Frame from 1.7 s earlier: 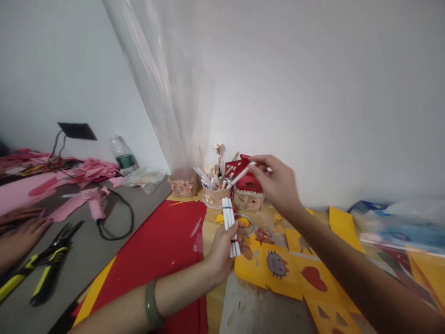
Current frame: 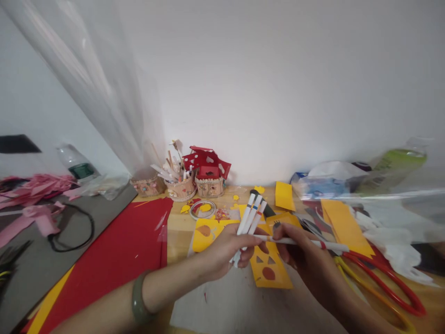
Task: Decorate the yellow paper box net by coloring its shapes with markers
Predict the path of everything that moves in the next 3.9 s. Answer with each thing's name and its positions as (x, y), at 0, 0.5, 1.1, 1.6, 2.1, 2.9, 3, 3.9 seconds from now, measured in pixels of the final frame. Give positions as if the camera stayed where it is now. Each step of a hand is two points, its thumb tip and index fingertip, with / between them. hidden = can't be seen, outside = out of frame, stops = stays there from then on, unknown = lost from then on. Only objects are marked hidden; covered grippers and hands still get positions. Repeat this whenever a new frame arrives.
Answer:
bunch of white markers: (248, 227) (264, 236) (262, 305) (254, 305) (247, 296) (247, 297) (247, 296) (232, 232)
white marker with red band and orange tip: (305, 243) (318, 266) (303, 249) (297, 262) (296, 266) (296, 264) (297, 265) (317, 253)
left hand: (264, 239)/(268, 241) (275, 258)/(271, 277) (247, 276)/(254, 275) (247, 277)/(249, 274) (248, 274)/(247, 276) (248, 273)/(249, 275) (248, 272)/(250, 274) (240, 242)/(239, 255)
right hand: (280, 223)/(277, 244) (275, 249)/(275, 266) (280, 257)/(285, 263) (266, 252)/(278, 261) (263, 256)/(276, 265) (263, 254)/(277, 263) (264, 253)/(277, 262) (283, 240)/(295, 254)

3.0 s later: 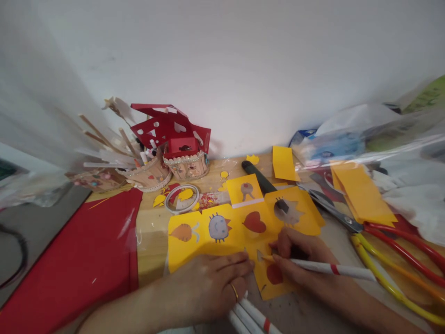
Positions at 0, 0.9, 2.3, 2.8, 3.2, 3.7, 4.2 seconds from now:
bunch of white markers: (250, 318) (221, 233) (212, 237) (208, 236) (208, 234) (213, 232) (204, 228)
white marker with red band and orange tip: (318, 267) (367, 263) (276, 238) (244, 222) (234, 217) (229, 228) (259, 204)
left hand: (249, 284)/(250, 277) (234, 248)/(234, 264) (234, 253)/(223, 268) (225, 235)/(244, 235) (228, 241)/(235, 239) (233, 244)/(234, 237) (228, 238)/(239, 231)
right hand: (268, 252)/(288, 263) (303, 242)/(320, 259) (239, 226)/(247, 249) (230, 225)/(231, 234) (235, 202)/(240, 195) (223, 205)/(227, 212) (272, 168)/(278, 190)

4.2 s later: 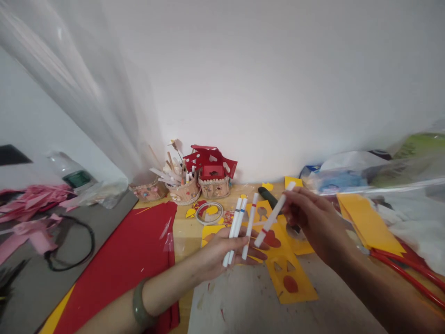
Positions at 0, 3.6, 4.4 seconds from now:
bunch of white markers: (235, 231) (206, 219) (262, 210)
white marker with teal band and pink tip: hidden (163, 191) (272, 262)
left hand: (253, 238)/(260, 237) (197, 223)/(224, 234) (288, 219)/(275, 224)
right hand: (283, 192)/(287, 206) (171, 164)/(174, 162) (274, 205)/(274, 214)

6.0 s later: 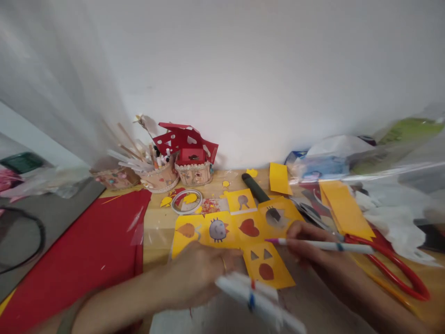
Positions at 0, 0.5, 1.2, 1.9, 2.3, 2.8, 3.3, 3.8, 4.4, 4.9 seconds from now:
bunch of white markers: (256, 299) (246, 301) (244, 301) (243, 299) (243, 301) (242, 301) (244, 302) (245, 302) stops
white marker with teal band and pink tip: (320, 245) (301, 261) stops
left hand: (230, 271)/(241, 272) (242, 275)/(242, 274) (239, 274)/(236, 279) (238, 276)/(236, 278) (237, 280)/(236, 279) (237, 281)/(237, 279) (239, 276)/(235, 278) (238, 277)/(236, 278) (239, 276)/(235, 278) (239, 279)/(233, 280)
right hand: (287, 237)/(299, 249) (262, 251)/(278, 259) (260, 248)/(275, 259) (260, 254)/(277, 267) (262, 253)/(278, 263) (263, 254)/(278, 263) (262, 252)/(279, 261) (261, 251)/(276, 263) (261, 251)/(277, 264) (263, 254)/(277, 266)

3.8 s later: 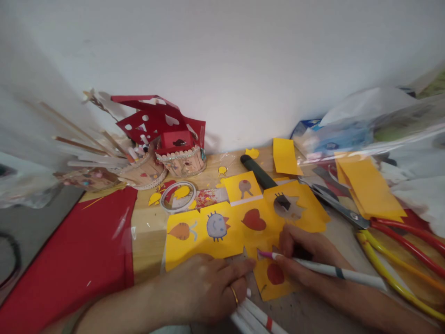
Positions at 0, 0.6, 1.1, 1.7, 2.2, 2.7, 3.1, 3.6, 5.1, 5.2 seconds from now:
white marker with teal band and pink tip: (321, 268) (320, 270) (323, 270) (327, 276) (325, 276) (320, 274) (326, 274) (325, 272) (320, 268) (323, 275)

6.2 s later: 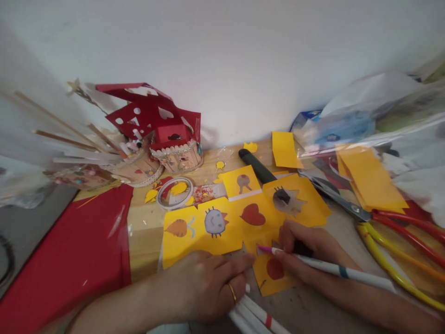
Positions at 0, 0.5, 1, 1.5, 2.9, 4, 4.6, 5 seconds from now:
bunch of white markers: (255, 316) (256, 317) (256, 317) (256, 317) outside stops
white marker with teal band and pink tip: (325, 267) (324, 266) (326, 274) (327, 270) (370, 225) (329, 259) stops
left hand: (243, 284)/(238, 279) (244, 284)/(239, 279) (244, 284)/(243, 276) (246, 284)/(242, 278) (234, 285)/(238, 275) (241, 291)/(239, 282) stops
right hand: (272, 250)/(292, 265) (270, 249)/(291, 262) (272, 255)/(294, 269) (273, 253)/(294, 268) (321, 195)/(327, 181) (267, 246)/(291, 256) (265, 248)/(287, 259) (268, 248)/(291, 259)

